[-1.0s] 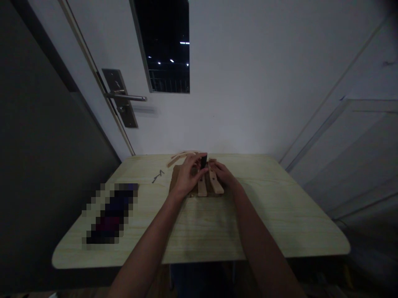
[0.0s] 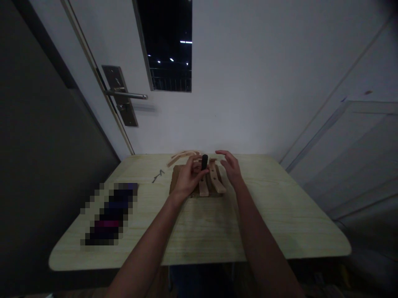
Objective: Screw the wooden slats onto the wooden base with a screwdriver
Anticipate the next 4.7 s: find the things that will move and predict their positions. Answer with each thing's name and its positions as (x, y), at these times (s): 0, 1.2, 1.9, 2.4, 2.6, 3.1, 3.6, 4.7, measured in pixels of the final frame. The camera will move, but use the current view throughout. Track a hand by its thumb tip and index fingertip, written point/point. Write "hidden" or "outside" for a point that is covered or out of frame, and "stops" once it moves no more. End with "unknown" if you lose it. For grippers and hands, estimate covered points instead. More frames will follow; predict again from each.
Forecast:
black-handled screwdriver: (205, 163) (219, 155) (216, 157) (215, 156) (216, 157) (217, 155) (208, 158) (204, 162)
left hand: (210, 171)/(204, 157) (207, 173)/(213, 174) (207, 172)/(213, 173) (207, 172)/(213, 174) (207, 171)/(213, 174) (207, 171)/(213, 174) (198, 165)/(205, 164) (207, 169)/(203, 160)
right hand: (218, 159)/(216, 154) (214, 155)/(217, 151) (217, 155)/(211, 146) (216, 155)/(212, 146) (214, 156)/(213, 148) (213, 157)/(216, 148) (204, 161)/(207, 150) (206, 161)/(202, 155)

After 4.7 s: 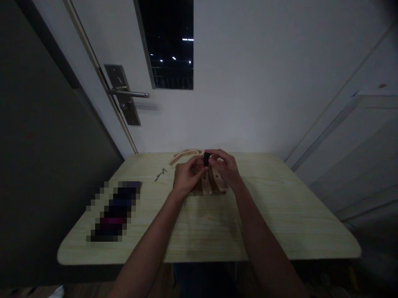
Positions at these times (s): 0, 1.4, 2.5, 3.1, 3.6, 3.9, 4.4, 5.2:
left hand: (210, 167)/(206, 159) (200, 175)/(203, 171) (201, 175)/(202, 171) (201, 175)/(202, 171) (201, 175)/(203, 171) (201, 175)/(203, 171) (201, 177)/(204, 169) (199, 180)/(202, 170)

